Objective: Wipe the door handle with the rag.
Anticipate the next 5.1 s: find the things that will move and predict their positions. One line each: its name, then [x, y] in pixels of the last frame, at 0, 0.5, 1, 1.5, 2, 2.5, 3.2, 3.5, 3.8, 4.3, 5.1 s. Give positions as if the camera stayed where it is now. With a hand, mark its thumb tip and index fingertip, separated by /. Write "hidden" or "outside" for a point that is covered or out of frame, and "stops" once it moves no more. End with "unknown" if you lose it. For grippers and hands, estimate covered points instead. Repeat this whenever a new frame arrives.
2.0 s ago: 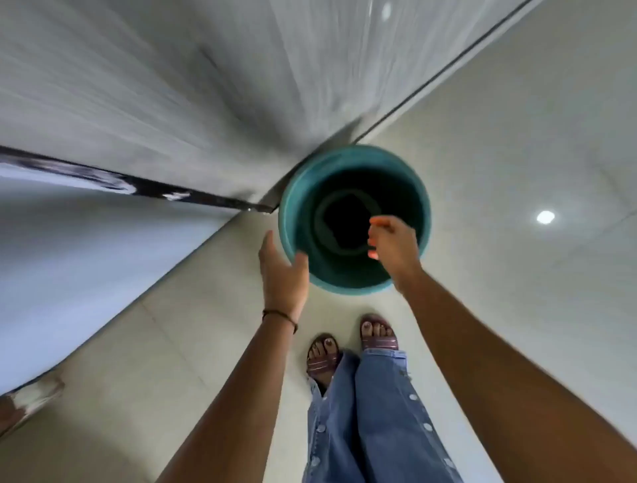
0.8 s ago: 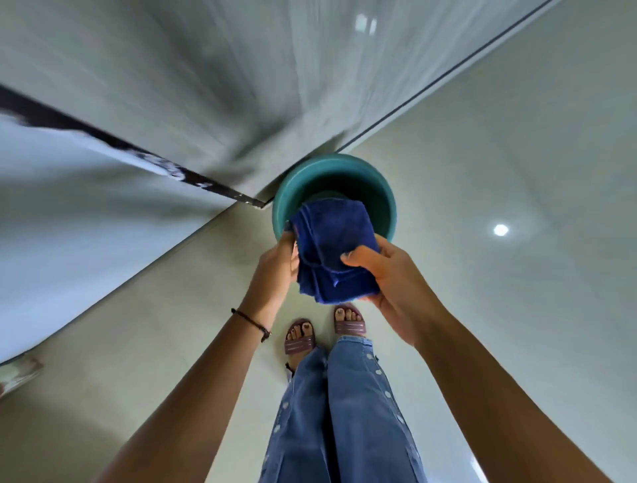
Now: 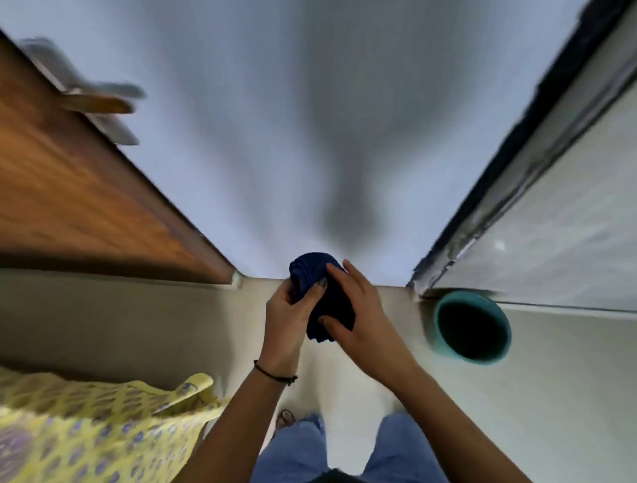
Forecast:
dark blue rag: [322, 295] [106, 268] [51, 157] [45, 83] [65, 94] [73, 92] [58, 77] [54, 89] [91, 95] [95, 95] [102, 112]
left hand: [324, 284]/[321, 274] [89, 253]/[99, 245] [6, 127]/[12, 111] outside outside outside outside outside stops
right hand: [325, 315]/[328, 261] [97, 257]/[110, 246] [46, 154]/[54, 138] [29, 96]/[26, 71] [35, 92]/[56, 80] [39, 82]/[52, 76] [40, 67]/[46, 62] [13, 88]/[40, 81] [63, 96]/[82, 89] [59, 96]/[80, 90] [102, 87]/[100, 88]

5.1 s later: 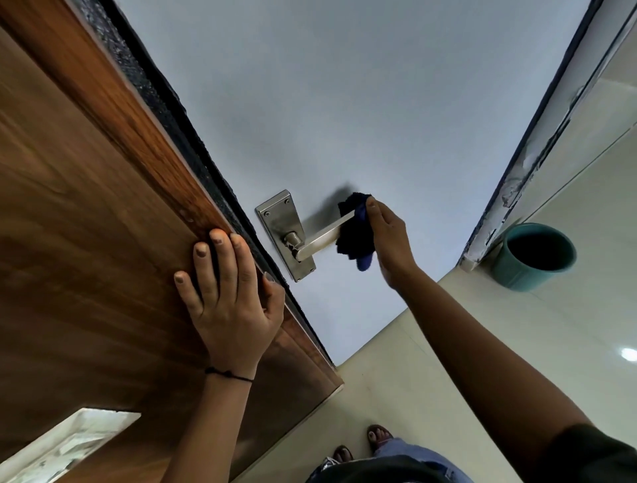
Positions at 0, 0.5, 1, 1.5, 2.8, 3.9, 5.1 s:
dark blue rag: [356, 230] [336, 242] [320, 254] [300, 263] [319, 280] [371, 227] [353, 211]
right hand: [373, 199]/[348, 208] [360, 226]/[345, 218] [348, 233]/[330, 227] [327, 242]/[312, 242] [317, 258]/[322, 253] [364, 224]/[372, 209] [348, 208]/[348, 199]

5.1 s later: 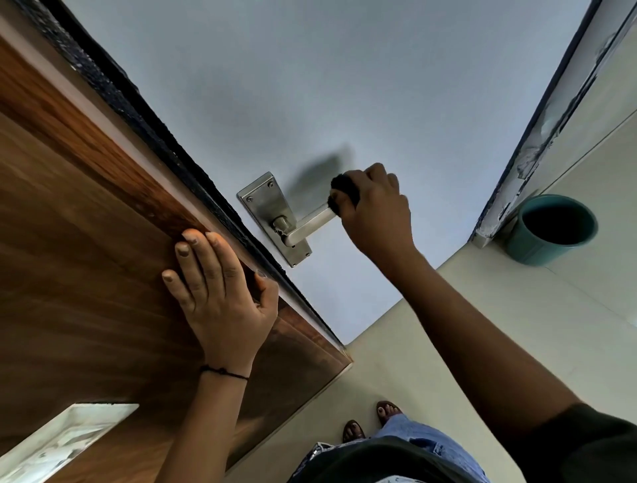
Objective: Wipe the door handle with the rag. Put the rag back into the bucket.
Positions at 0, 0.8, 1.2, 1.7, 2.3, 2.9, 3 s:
dark blue rag: [345, 192] [371, 219] [341, 233] [283, 286] [339, 277] [485, 273] [551, 264]
left hand: [254, 264]/[203, 232] [251, 264]/[199, 231] [251, 263]/[200, 226] [251, 264]/[202, 230] [255, 271]/[200, 230] [493, 300]/[477, 254] [568, 285]/[550, 253]
right hand: [338, 189]/[340, 179] [368, 181]/[360, 197] [357, 198]/[343, 210] [278, 246]/[275, 259] [334, 255]/[339, 241] [512, 247]/[504, 237] [576, 243]/[570, 229]

